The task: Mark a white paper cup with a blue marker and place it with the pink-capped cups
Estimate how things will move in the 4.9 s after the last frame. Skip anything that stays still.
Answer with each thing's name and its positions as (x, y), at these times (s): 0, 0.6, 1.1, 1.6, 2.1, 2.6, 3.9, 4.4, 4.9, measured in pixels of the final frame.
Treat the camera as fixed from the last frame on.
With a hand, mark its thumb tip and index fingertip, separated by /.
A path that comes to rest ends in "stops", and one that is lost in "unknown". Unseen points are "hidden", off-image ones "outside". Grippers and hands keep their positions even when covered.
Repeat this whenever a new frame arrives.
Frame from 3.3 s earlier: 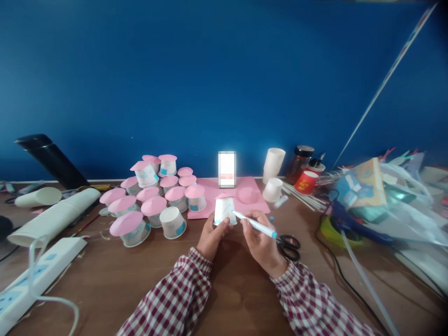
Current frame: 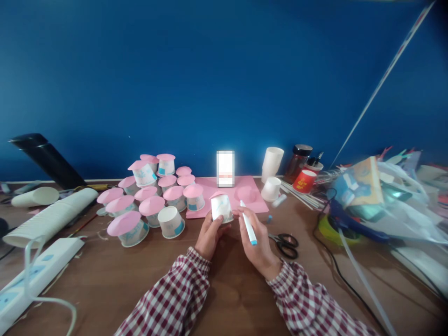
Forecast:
left hand: (222, 216)/(224, 207) (227, 218)/(225, 210) (227, 218)/(225, 211) (228, 220)/(225, 211) (228, 220)/(225, 211) (228, 220)/(225, 213) stops
right hand: (242, 219)/(235, 210) (243, 222)/(238, 208) (240, 226)/(238, 221) stops

